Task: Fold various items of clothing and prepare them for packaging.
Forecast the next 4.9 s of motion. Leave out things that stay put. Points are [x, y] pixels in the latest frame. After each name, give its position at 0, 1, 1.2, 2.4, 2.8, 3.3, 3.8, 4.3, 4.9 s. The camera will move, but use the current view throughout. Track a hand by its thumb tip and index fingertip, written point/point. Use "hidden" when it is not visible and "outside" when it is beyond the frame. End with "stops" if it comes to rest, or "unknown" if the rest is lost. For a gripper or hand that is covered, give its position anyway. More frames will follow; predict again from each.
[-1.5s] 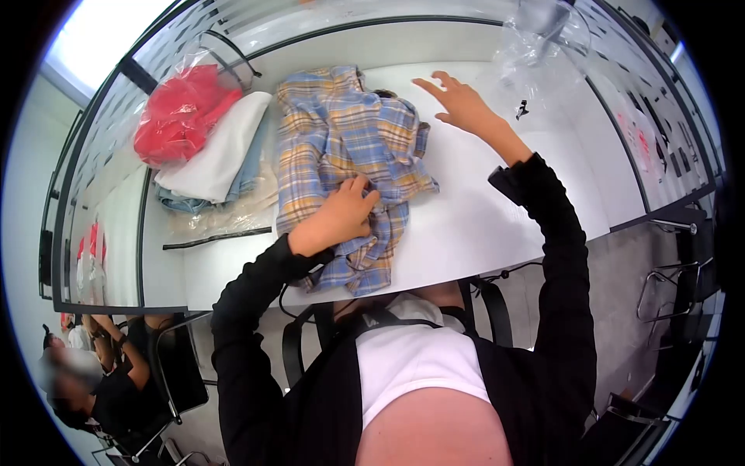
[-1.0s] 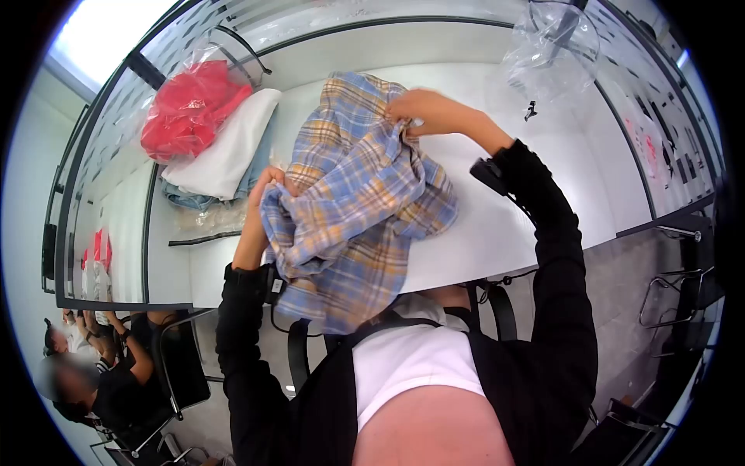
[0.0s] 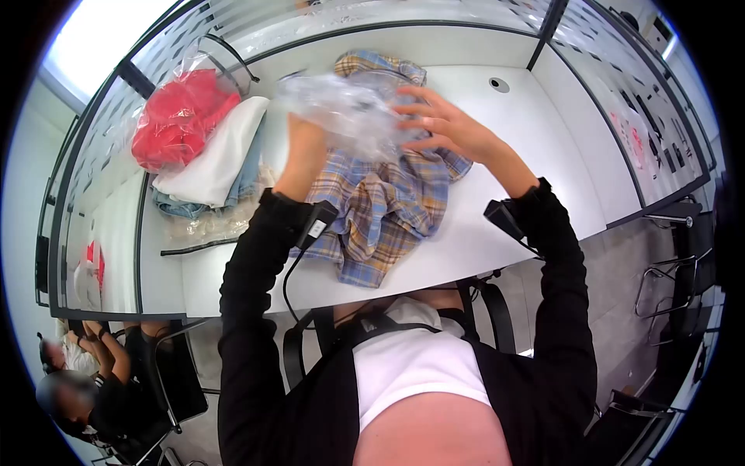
blue and yellow plaid shirt: [382, 186] [382, 186] [382, 186] [382, 186] [366, 160] [380, 169] [379, 176] [376, 155] [357, 217]
empty clear plastic zip bag: [347, 113] [380, 146] [359, 151] [234, 356] stops
left hand: [350, 112]/[350, 101] [380, 149]/[377, 134] [355, 157]/[351, 149] [318, 163]/[325, 145] [360, 238]/[367, 176] [304, 148]/[309, 131] [270, 129]/[271, 109] [216, 78]/[227, 53] unknown
right hand: [417, 117]/[400, 96] [391, 161]/[375, 112] [425, 148]/[413, 127] [432, 152]/[423, 143] [435, 186]/[420, 147] [443, 151]/[444, 132] [500, 82]/[478, 63] [510, 42]/[512, 24] unknown

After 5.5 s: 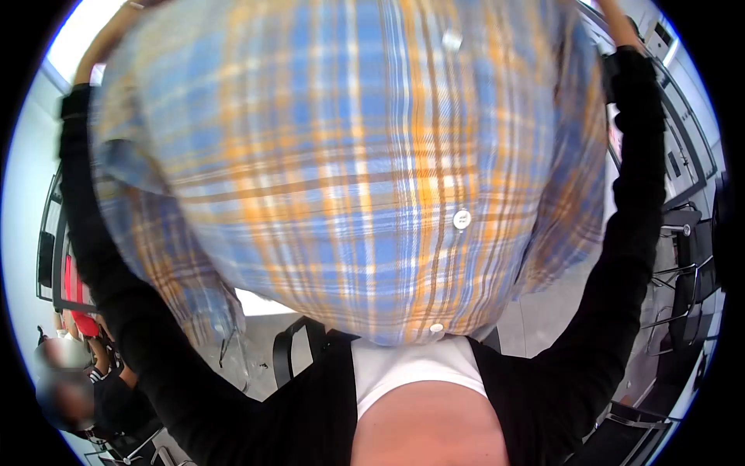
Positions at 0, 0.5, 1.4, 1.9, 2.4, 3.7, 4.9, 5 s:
blue and yellow plaid shirt: [355, 169] [393, 192] [392, 214] [405, 221] [416, 225] [417, 206] [375, 195] [371, 200]
left hand: [175, 28]/[177, 22] [281, 111]/[281, 99] [295, 261]/[305, 228] [301, 318]/[307, 296] [305, 321]/[302, 308] [326, 302]/[307, 285] [250, 265]/[221, 235] [249, 274]/[226, 239]
right hand: [526, 12]/[528, 2] [487, 99]/[489, 95] [505, 182]/[502, 157] [527, 280]/[518, 260] [547, 277]/[540, 254] [608, 159]/[605, 160] [349, 29]/[351, 38] [333, 44]/[337, 57]

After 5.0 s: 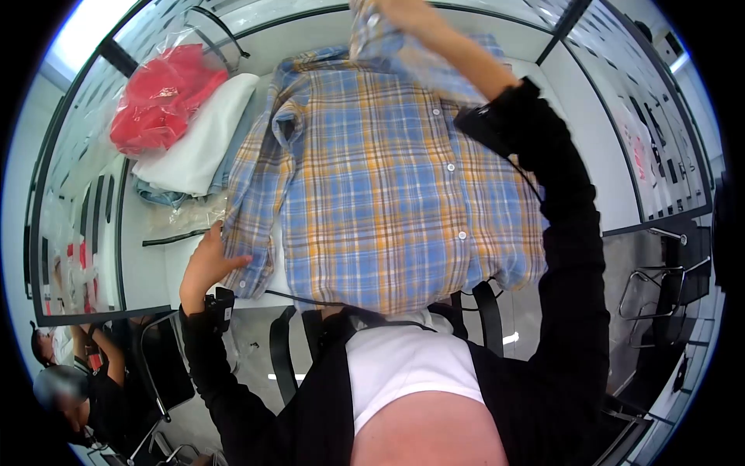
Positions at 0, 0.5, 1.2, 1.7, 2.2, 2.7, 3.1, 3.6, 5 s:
blue and yellow plaid shirt: [390, 181] [393, 173] [427, 155] [404, 154] [408, 156] [406, 152] [403, 152] [414, 146] [415, 140]
left hand: [246, 260]/[218, 220] [144, 212]/[147, 200] [420, 52]/[408, 48] [321, 75]/[310, 62] [321, 95]/[308, 65] [324, 98]/[315, 70] [324, 98]/[317, 70] [390, 49]/[407, 24] outside
right hand: [363, 2]/[362, 17] [365, 68]/[367, 63] [499, 50]/[503, 62] [479, 108]/[479, 95] [488, 77]/[493, 71] [470, 49]/[464, 47] [464, 42]/[454, 22] [456, 22]/outside outside

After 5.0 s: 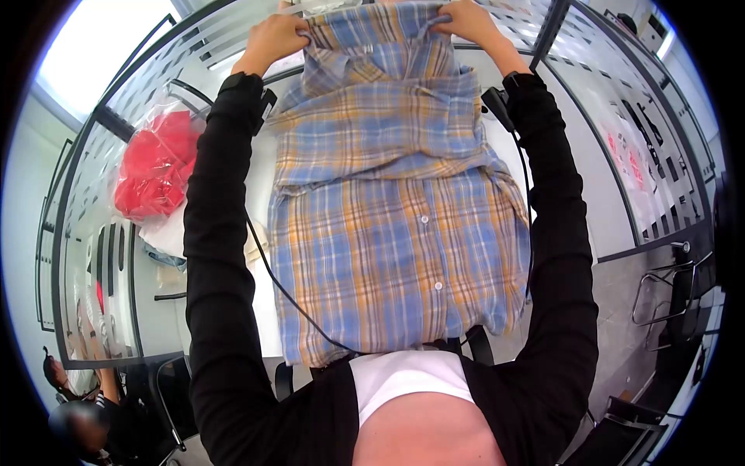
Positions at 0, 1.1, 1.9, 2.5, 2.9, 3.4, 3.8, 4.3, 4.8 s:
blue and yellow plaid shirt: [390, 198] [402, 238] [396, 217] [396, 222] [397, 223] [389, 196] [375, 231] [374, 230] [385, 224]
left hand: [296, 34]/[306, 28] [302, 144]/[313, 115] [303, 126]/[304, 109] [298, 132]/[298, 127] [319, 131]/[313, 117] [277, 74]/[266, 62] [279, 299]/[281, 280] [262, 238]/[266, 241] [266, 226]/[269, 219]
right hand: [435, 18]/[441, 9] [476, 118]/[462, 91] [474, 100]/[474, 82] [474, 98]/[473, 96] [464, 108]/[467, 105] [487, 54]/[488, 45] [495, 237]/[489, 233] [484, 235]/[478, 208] [490, 179]/[496, 161]

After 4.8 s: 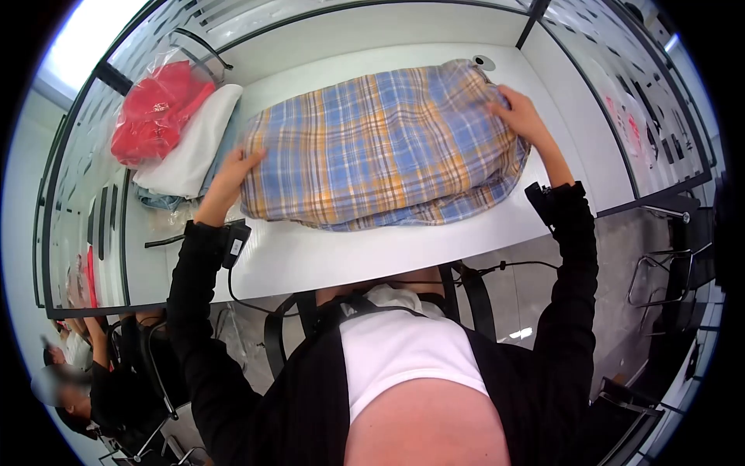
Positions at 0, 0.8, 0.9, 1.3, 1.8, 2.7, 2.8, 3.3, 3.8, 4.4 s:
blue and yellow plaid shirt: [384, 146] [395, 142] [379, 146] [409, 155] [416, 155] [413, 204] [412, 206] [414, 158] stops
left hand: [263, 150]/[267, 147] [294, 159]/[301, 163] [266, 146]/[269, 147] [425, 82]/[413, 70] [396, 186]/[400, 139] [342, 271]/[378, 237] [345, 264]/[381, 237] [355, 142]/[355, 147] [400, 167]/[400, 136] [354, 163]/[359, 140]
right hand: [488, 107]/[493, 94] [505, 127]/[499, 93] [492, 137]/[482, 99] [480, 159]/[480, 130] [467, 171]/[462, 137] [477, 239]/[448, 227] [471, 236]/[451, 228] [458, 144]/[467, 143] [419, 134]/[431, 102] [446, 150]/[439, 125]

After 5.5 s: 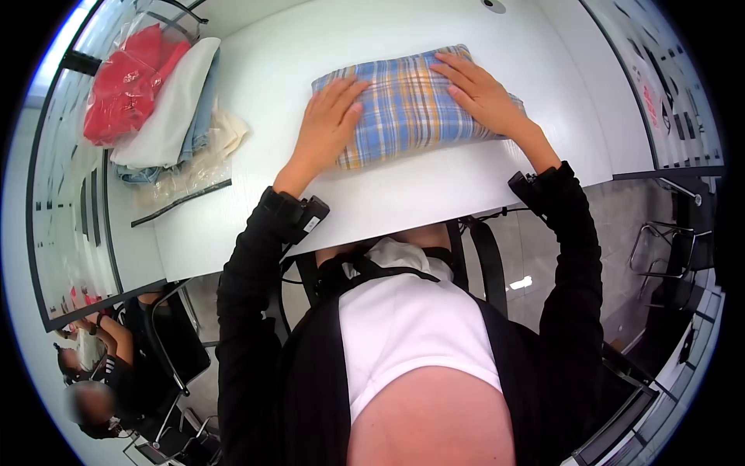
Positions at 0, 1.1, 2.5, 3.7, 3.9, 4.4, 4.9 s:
blue and yellow plaid shirt: [405, 107] [421, 93] hidden hidden hidden hidden hidden
red garment: [130, 85] [130, 85] [130, 85] [118, 88] [121, 94] [270, 15] [456, 16]
clear zip bag for the red garment: [140, 70] [140, 70] [140, 70] [117, 81] [117, 88] [169, 88] [151, 65]
left hand: [356, 105]/[362, 86] [396, 103]/[395, 80] [46, 118]/[54, 81] [104, 132]/[101, 144] [108, 134]/[112, 147] [114, 152]/[117, 161] [93, 135]/[81, 154]
right hand: [450, 88]/[436, 66] [422, 97]/[410, 72] [470, 96]/[466, 70] [147, 49]/[125, 39] [145, 77]/[134, 58] outside [499, 78]/[516, 32]

